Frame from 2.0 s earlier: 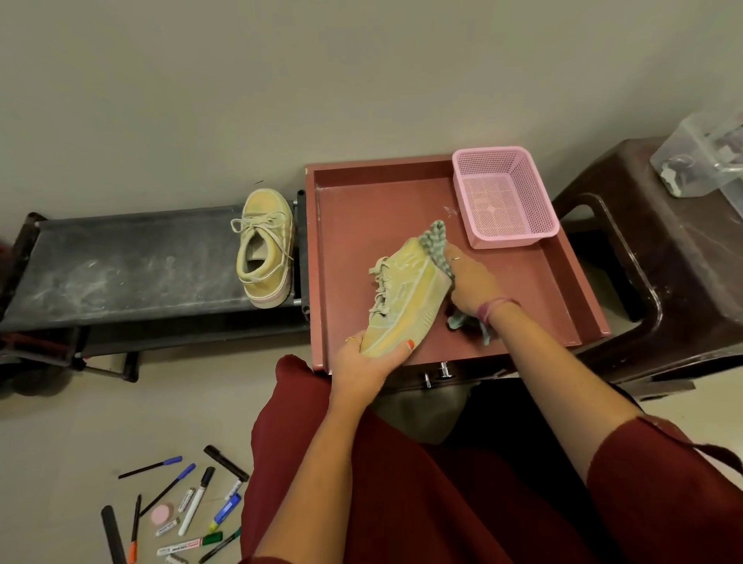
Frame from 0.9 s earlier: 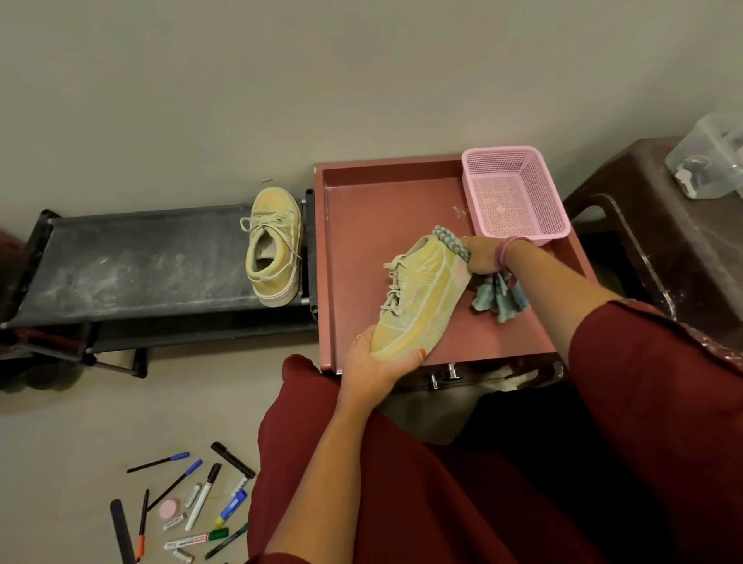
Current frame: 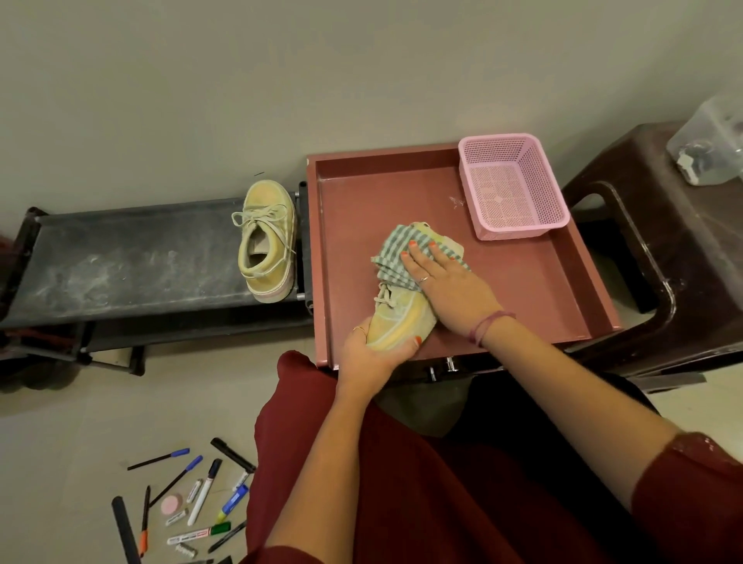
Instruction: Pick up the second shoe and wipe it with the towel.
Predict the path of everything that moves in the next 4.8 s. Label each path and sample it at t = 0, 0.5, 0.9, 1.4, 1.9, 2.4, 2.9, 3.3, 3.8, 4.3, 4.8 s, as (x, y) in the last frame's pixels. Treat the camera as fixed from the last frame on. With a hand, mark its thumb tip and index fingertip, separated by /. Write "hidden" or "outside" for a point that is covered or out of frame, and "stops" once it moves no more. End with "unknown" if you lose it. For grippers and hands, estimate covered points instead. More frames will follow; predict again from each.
yellow lace-up sneaker: (409, 295) (412, 296) (415, 277) (425, 284) (423, 301) (433, 286) (433, 294) (428, 296) (434, 284) stops
green checked towel: (406, 256) (400, 266) (394, 303) (397, 325) (480, 286) (415, 297) (471, 327) (431, 279) (426, 301) (418, 320) (418, 317)
left hand: (420, 338)/(396, 318) (417, 339)/(396, 323) (419, 342)/(392, 331) (432, 356)/(402, 328) (438, 358)/(389, 305) (438, 355)/(394, 308) (438, 357)/(390, 303) (440, 356)/(396, 307) (445, 354)/(401, 308) (437, 356)/(401, 324) (435, 355)/(401, 318)
right hand: (433, 278)/(406, 243) (442, 282)/(401, 248) (429, 336)/(389, 294) (438, 342)/(403, 312) (494, 287)/(477, 277) (441, 336)/(417, 315) (497, 318)/(472, 304) (444, 333)/(423, 284) (465, 317)/(433, 298) (445, 345)/(412, 320) (461, 359)/(422, 314)

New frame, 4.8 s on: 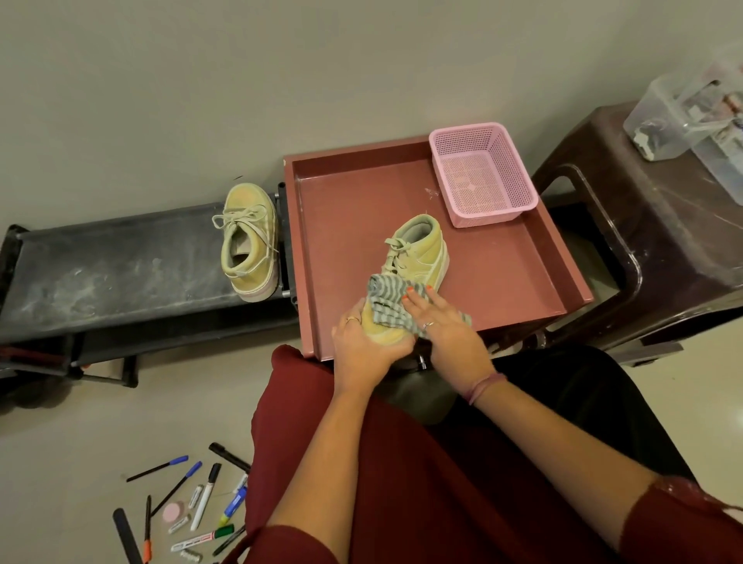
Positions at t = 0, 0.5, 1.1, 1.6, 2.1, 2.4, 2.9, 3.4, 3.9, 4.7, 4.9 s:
yellow lace-up sneaker: (411, 270) (400, 278) (404, 268) (393, 272) (387, 263) (390, 262) (391, 273) (411, 282) (399, 287) (449, 288) (458, 294)
green checked towel: (398, 302) (443, 255) (398, 305) (473, 251) (404, 283) (400, 299) (414, 224) (469, 272) (484, 298) (495, 258) (514, 283)
left hand: (416, 336)/(382, 304) (412, 332)/(381, 299) (406, 336)/(374, 310) (399, 320)/(370, 308) (396, 317)/(377, 310) (399, 318)/(379, 308) (403, 324)/(368, 306) (388, 338)/(362, 278) (459, 303)/(453, 265) (468, 291)/(466, 280) (463, 290)/(463, 282)
right hand: (442, 340)/(402, 299) (459, 273)/(446, 232) (451, 320)/(407, 301) (495, 258)/(494, 231) (426, 337)/(400, 286) (429, 351)/(401, 300) (430, 248)/(424, 220) (466, 278)/(451, 248) (478, 307)/(474, 271) (504, 307)/(502, 245) (514, 312)/(502, 257)

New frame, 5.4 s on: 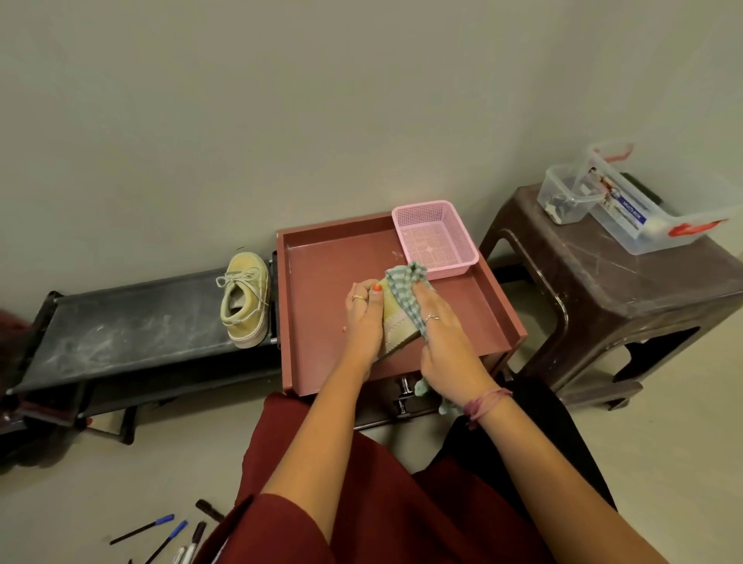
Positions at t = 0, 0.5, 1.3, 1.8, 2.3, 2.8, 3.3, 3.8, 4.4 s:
yellow lace-up sneaker: (395, 319) (361, 330) (356, 318) (362, 317) (366, 302) (370, 316) (368, 302) (357, 326) (339, 350)
green checked towel: (407, 293) (365, 289) (394, 309) (372, 287) (397, 325) (393, 295) (403, 325) (369, 304) (346, 307)
left hand: (382, 285)/(389, 286) (338, 295)/(349, 294) (364, 322)/(351, 292) (384, 347)/(345, 294) (363, 329)/(354, 304) (388, 351)/(353, 297) (369, 330)/(356, 304) (374, 356)/(339, 304) (360, 364)/(332, 314)
right hand: (428, 339)/(415, 282) (401, 327)/(364, 281) (372, 350)/(353, 317) (408, 328)/(374, 279) (371, 362)/(351, 335) (415, 331)/(386, 282) (370, 365)/(351, 336) (398, 332)/(361, 292) (362, 347)/(320, 316)

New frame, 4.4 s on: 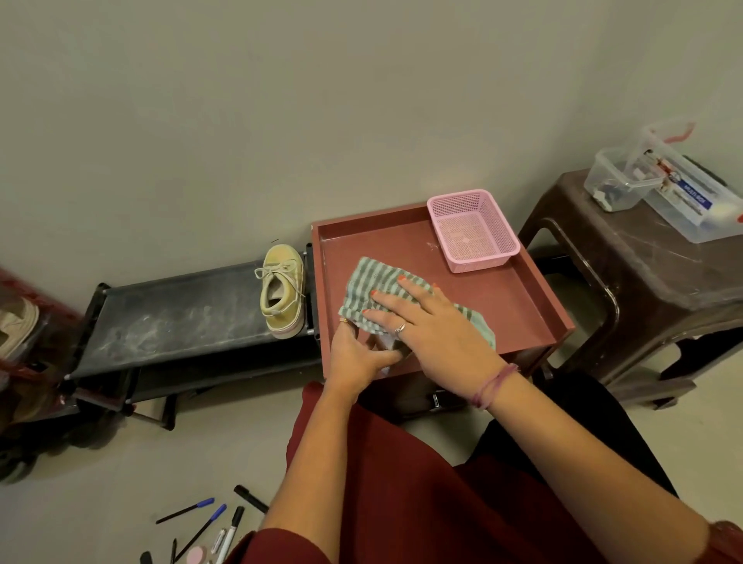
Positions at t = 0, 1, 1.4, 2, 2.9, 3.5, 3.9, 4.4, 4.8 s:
yellow lace-up sneaker: (385, 340) (391, 301) (393, 297) (379, 306) (354, 343) (361, 336) (354, 341) (386, 340) (388, 334)
green checked towel: (395, 297) (422, 307) (396, 303) (408, 291) (340, 320) (403, 316) (401, 320) (424, 318) (428, 346)
left hand: (407, 354)/(378, 303) (404, 349)/(384, 301) (415, 352)/(395, 308) (402, 343)/(361, 294) (356, 344)/(346, 334) (370, 352)/(339, 340) (369, 350)/(340, 344) (403, 360)/(367, 349) (416, 350)/(378, 337)
right hand: (410, 337)/(368, 305) (403, 350)/(378, 329) (418, 322)/(386, 309) (415, 324)/(396, 278) (380, 361)/(342, 307) (429, 343)/(402, 306) (410, 361)/(400, 312) (426, 328)/(406, 302) (431, 362)/(405, 319)

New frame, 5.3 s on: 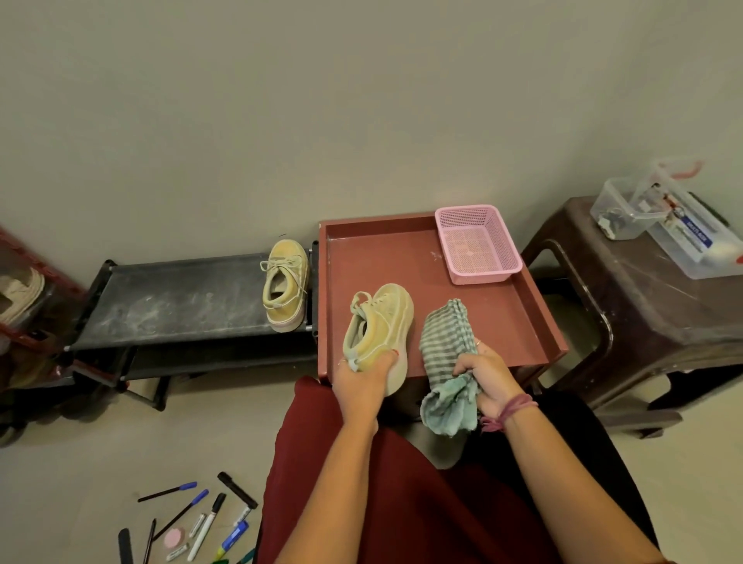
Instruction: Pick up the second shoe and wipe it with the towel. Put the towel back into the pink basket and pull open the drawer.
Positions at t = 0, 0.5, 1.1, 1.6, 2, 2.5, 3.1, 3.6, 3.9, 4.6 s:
yellow lace-up sneaker: (380, 331) (244, 287) (233, 277) (247, 282) stops
green checked towel: (448, 363) (407, 335) (399, 331) (398, 333) (399, 338) (408, 334) (459, 335) (501, 268) (492, 205) (483, 241)
left hand: (390, 352)/(365, 346) (262, 316)/(228, 316) (246, 290)/(215, 288) (264, 304)/(234, 295) (270, 315)/(223, 300) (334, 326)/(320, 308) (457, 356)/(431, 326) (509, 295)/(494, 268) (497, 239)/(484, 217) (482, 246)/(485, 261)
right hand: (454, 375)/(441, 341) (411, 342)/(407, 315) (401, 334)/(400, 314) (400, 337)/(400, 318) (400, 337)/(402, 322) (417, 310)/(407, 313) (472, 325)/(477, 305) (508, 253)/(508, 222) (503, 215)/(497, 176) (484, 226)/(481, 211)

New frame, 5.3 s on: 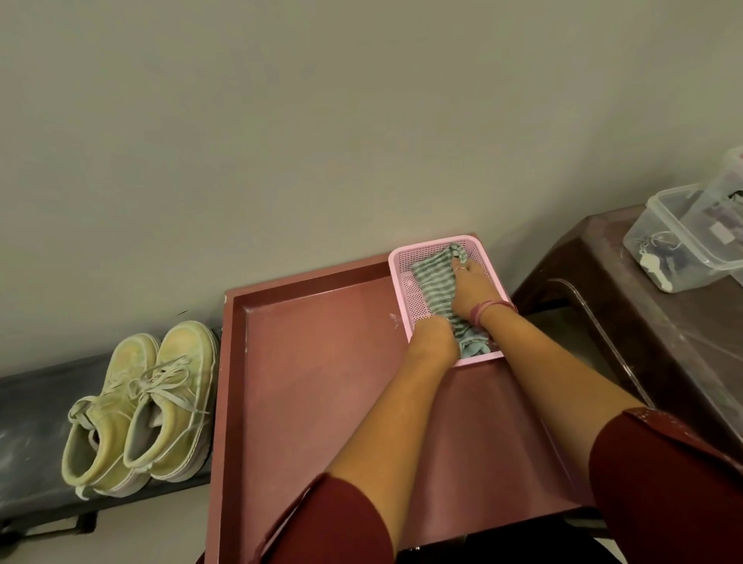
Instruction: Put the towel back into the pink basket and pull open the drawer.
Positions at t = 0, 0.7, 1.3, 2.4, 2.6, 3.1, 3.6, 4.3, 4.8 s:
reddish-brown drawer: (422, 537) (422, 537) (422, 537) (410, 537) (409, 541) outside outside outside outside
left hand: (447, 340)/(447, 334) (475, 341)/(463, 346) (353, 408)/(369, 388) outside outside outside outside outside outside
right hand: (455, 297)/(455, 255) (470, 277)/(466, 274) (472, 358)/(461, 339) outside/(404, 538) outside/(405, 540) outside outside outside outside

